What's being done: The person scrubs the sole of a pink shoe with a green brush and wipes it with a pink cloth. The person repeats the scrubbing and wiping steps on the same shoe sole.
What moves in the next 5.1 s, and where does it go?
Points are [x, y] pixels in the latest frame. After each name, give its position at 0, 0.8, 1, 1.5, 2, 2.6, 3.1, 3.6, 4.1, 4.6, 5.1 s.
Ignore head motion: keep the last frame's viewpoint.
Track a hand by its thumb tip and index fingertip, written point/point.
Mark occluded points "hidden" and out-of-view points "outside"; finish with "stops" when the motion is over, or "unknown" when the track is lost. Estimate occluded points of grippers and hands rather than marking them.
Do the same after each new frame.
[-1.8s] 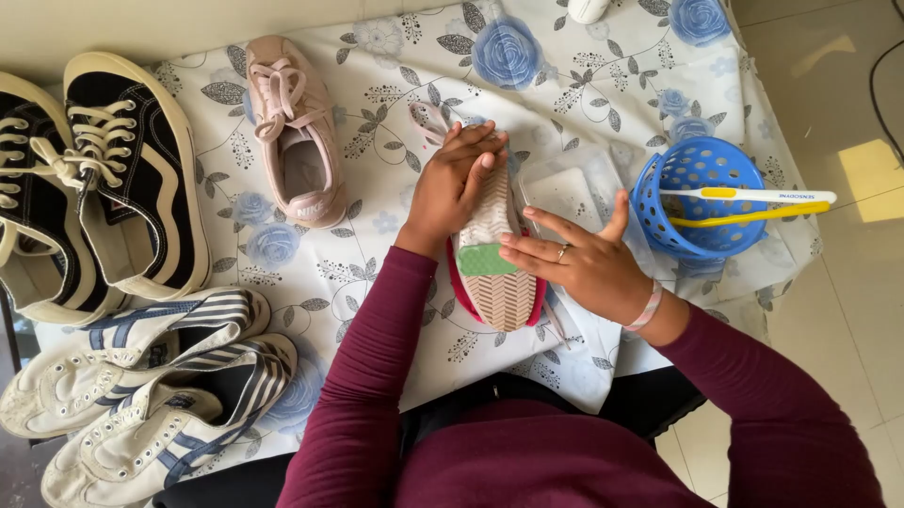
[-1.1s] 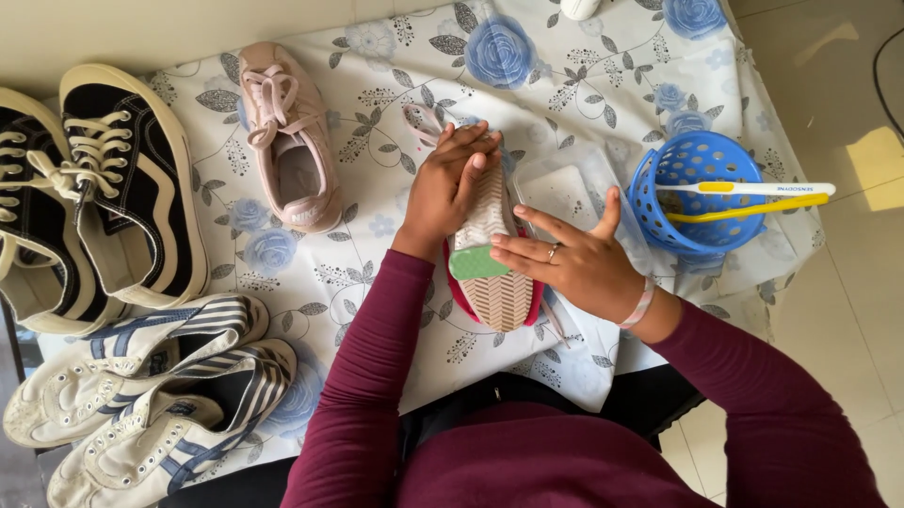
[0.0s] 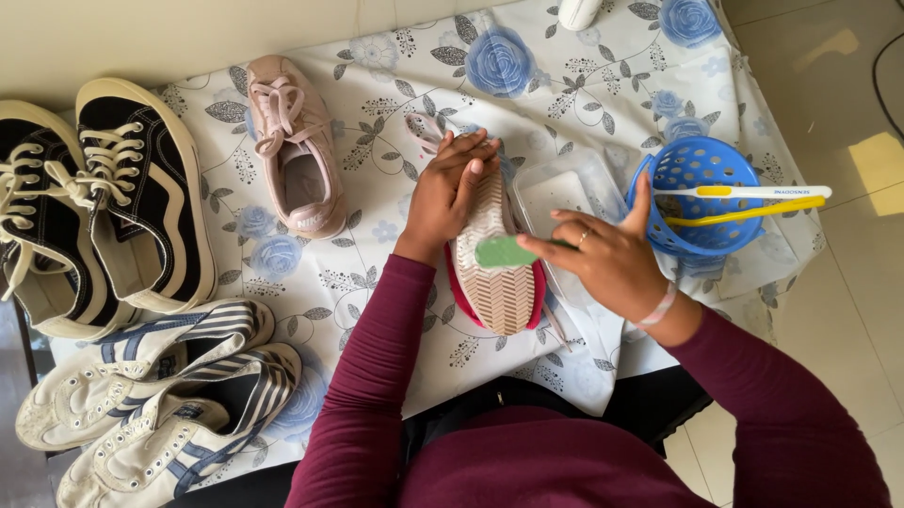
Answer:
green brush: [520, 250] [515, 255] [529, 229] [524, 243] [525, 253] [525, 258] [517, 256] [501, 264] [513, 240] [525, 239] [528, 260]
left hand: [480, 161]/[499, 161] [477, 161]/[497, 162] [479, 161]/[498, 161] [483, 161]/[501, 160] [489, 162]/[504, 159] [496, 161]/[505, 165] stops
right hand: [551, 242]/[521, 239] [553, 252]/[519, 246] [570, 229]/[533, 220] [571, 245]/[528, 234] [579, 262]/[533, 246] [583, 274]/[532, 249] [573, 272]/[525, 251] [537, 265]/[509, 261] [547, 244]/[520, 236] [569, 240]/[530, 237] [576, 266]/[531, 260]

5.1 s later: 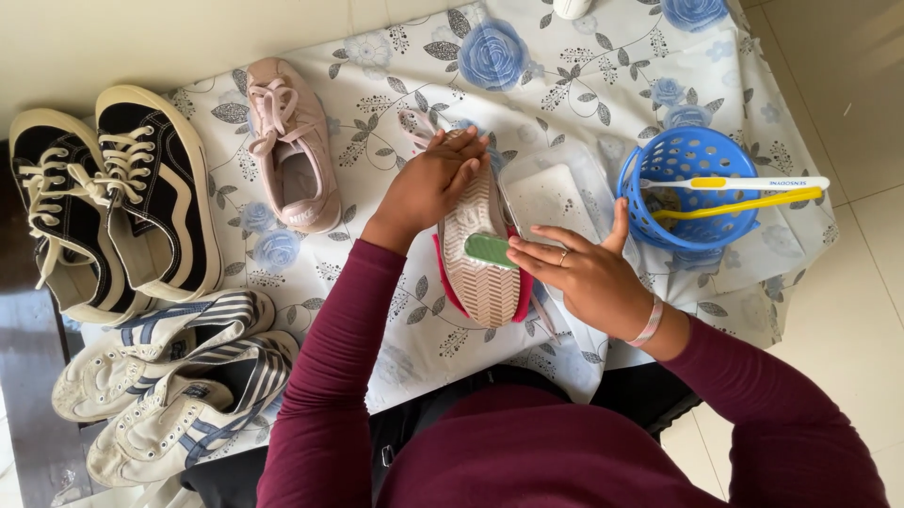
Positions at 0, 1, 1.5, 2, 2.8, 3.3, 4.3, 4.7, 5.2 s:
green brush: [508, 254] [507, 224] [514, 227] [516, 233] [487, 239] [480, 233] [499, 234] [502, 246] [506, 246]
right hand: [557, 261]/[510, 255] [554, 235]/[509, 224] [563, 238]/[520, 227] [566, 242]/[522, 232] [531, 243]/[489, 239] [522, 234]/[485, 231] [558, 225]/[503, 233] [553, 241]/[506, 251] [553, 252]/[508, 245]

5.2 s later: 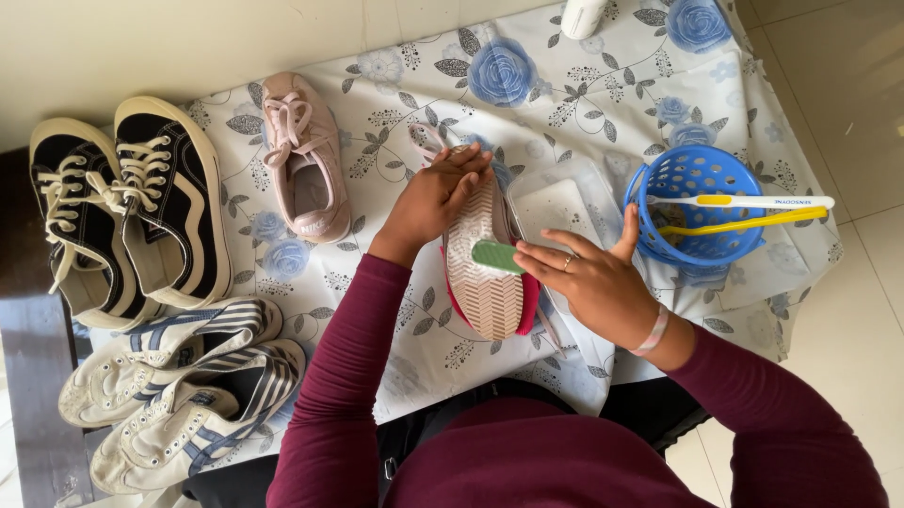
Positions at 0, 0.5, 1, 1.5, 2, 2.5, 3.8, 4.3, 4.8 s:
pink sneaker: [482, 241] [481, 242] [481, 242] [481, 246] [470, 228] [458, 231] [444, 233] [443, 233] [451, 233]
green brush: [514, 260] [517, 254] [514, 264] [562, 240] [582, 246] [566, 250] [554, 245] [557, 246] [590, 224]
left hand: [482, 172]/[491, 178] [471, 174]/[489, 174] [473, 175]/[492, 173] [502, 192]/[496, 166] [578, 293]/[537, 219] [576, 303]/[526, 221] [575, 302]/[526, 217] [577, 304]/[525, 218] [576, 244]/[537, 200]
right hand: [560, 266]/[517, 258] [564, 262]/[519, 254] [566, 272]/[521, 262] [627, 276]/[575, 242] [610, 262]/[592, 247] [614, 284]/[577, 252] [599, 301]/[559, 254] [603, 298]/[562, 252] [621, 273]/[602, 228]

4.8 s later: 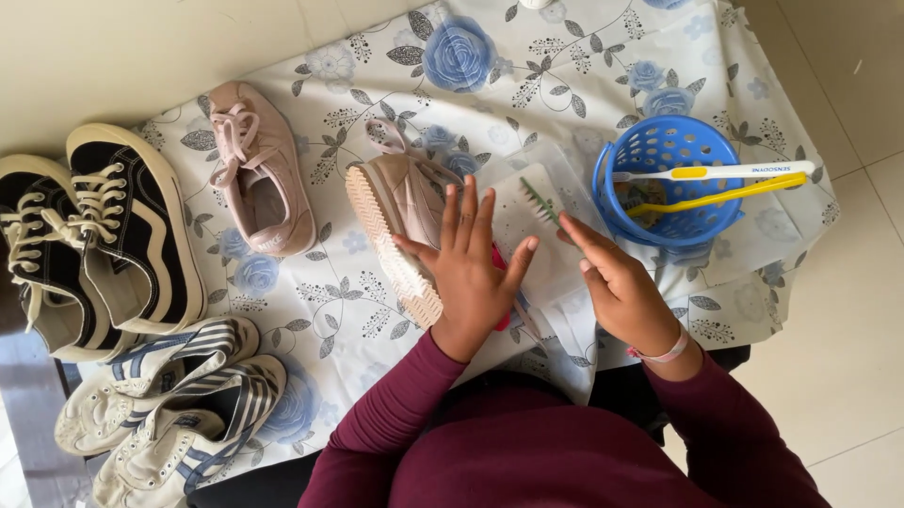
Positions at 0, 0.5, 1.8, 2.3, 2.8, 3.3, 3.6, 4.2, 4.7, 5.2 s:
pink sneaker: [408, 234] [408, 234] [408, 234] [402, 239] [406, 244] [403, 236] [401, 238] [433, 245] [430, 245] [421, 247]
green brush: [551, 213] [539, 223] [526, 233] stops
bright pink cloth: [499, 271] [499, 271] [495, 281] [482, 279] [487, 298] [432, 278] [438, 276] [458, 292] [476, 309] [427, 246]
left hand: [535, 237]/[491, 194] [531, 253]/[527, 220] [473, 266]/[492, 242] [442, 314]/[468, 262] [445, 320]/[476, 266] [389, 341]/[403, 263] [382, 330]/[370, 254] [470, 333]/[380, 268] [479, 339]/[369, 281] [478, 331]/[362, 286]
right hand: [586, 263]/[561, 217] [578, 272]/[548, 230] [486, 300]/[482, 299] [508, 307]/[480, 308] [507, 334]/[498, 332] [420, 285]/[405, 269] [423, 310]/[405, 277] [462, 306]/[442, 270] [475, 319]/[475, 279] [437, 250]/[421, 235]

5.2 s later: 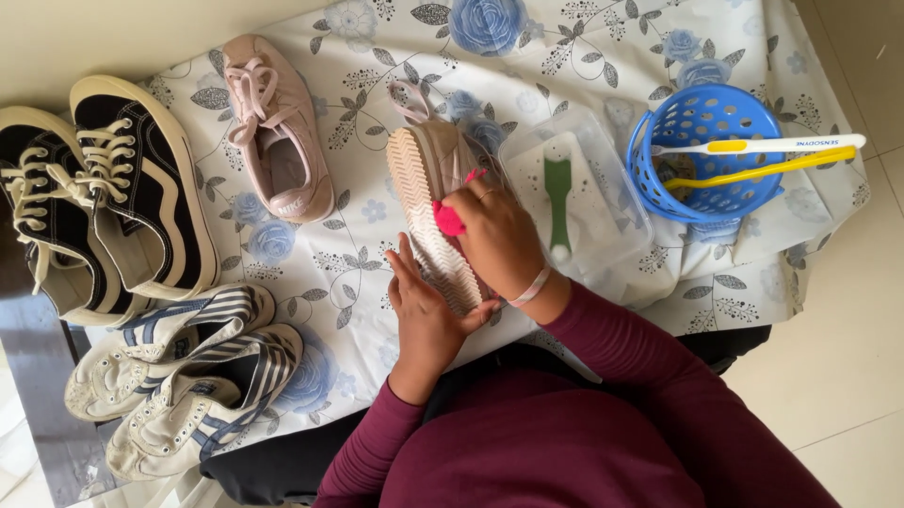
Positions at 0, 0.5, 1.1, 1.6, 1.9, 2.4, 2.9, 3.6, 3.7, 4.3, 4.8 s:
pink sneaker: [442, 219] [449, 214] [457, 199] [467, 192] [463, 195] [462, 198] [461, 199] [464, 200] [462, 200] [470, 196] [468, 194]
bright pink cloth: [453, 216] [479, 242] [562, 305] [466, 271] [471, 271] [461, 250] [455, 227] [461, 210] [459, 208] [466, 205] [465, 198]
left hand: [499, 306]/[386, 254] [506, 298]/[403, 249] [487, 282]/[393, 230] [499, 300]/[425, 252] [502, 358]/[448, 273] [459, 276]/[439, 270] [461, 274]/[441, 274] [481, 278]/[434, 234] [478, 280]/[435, 233] [483, 277]/[445, 227] [489, 280]/[433, 226]
right hand: [463, 221]/[448, 204] [499, 256]/[466, 235] [556, 284]/[541, 268] [469, 246]/[458, 233] [500, 225]/[486, 222] [448, 194]/[463, 145] [432, 241]/[435, 188] [458, 260]/[453, 224] [455, 254]/[449, 216] [463, 264]/[454, 230] [459, 249]/[443, 217]

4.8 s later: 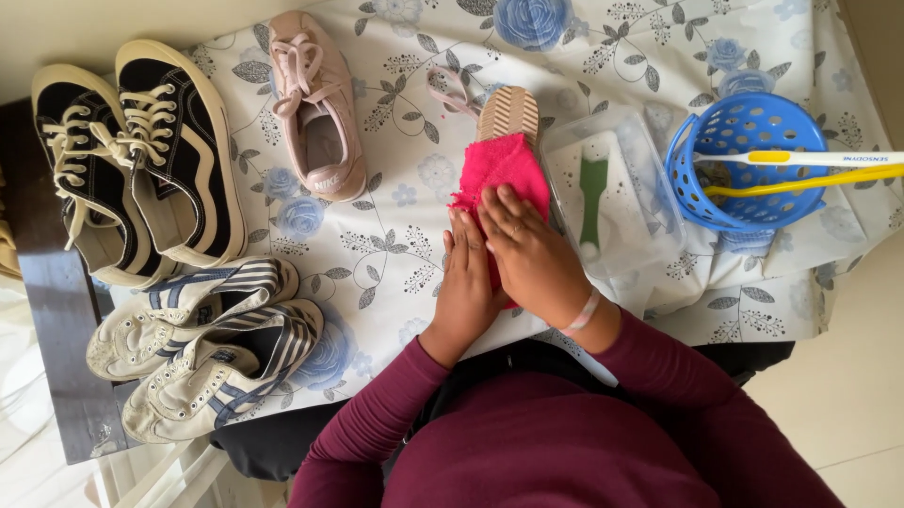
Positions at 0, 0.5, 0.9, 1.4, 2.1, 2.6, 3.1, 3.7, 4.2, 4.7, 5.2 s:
bright pink cloth: [501, 190] [510, 197] [509, 207] [502, 204] [505, 226] [508, 256] [498, 232] [499, 232] [509, 231] [501, 234] [501, 252]
left hand: [516, 275]/[466, 217] [511, 258]/[491, 200] [508, 258]/[500, 224] [520, 254]/[500, 248] [529, 254]/[507, 221] [537, 265]/[504, 203] [535, 260]/[479, 210] [533, 258]/[487, 200] [534, 256]/[486, 197] [530, 261]/[488, 209] [527, 263]/[496, 217]
right hand: [491, 242]/[478, 208] [507, 260]/[499, 236] [506, 269]/[496, 248] [501, 230]/[485, 204] [521, 233]/[508, 222] [516, 257]/[500, 245] [527, 199]/[496, 184] [509, 190]/[488, 169] [531, 207]/[514, 183] [521, 228]/[509, 202] [518, 234]/[494, 212]

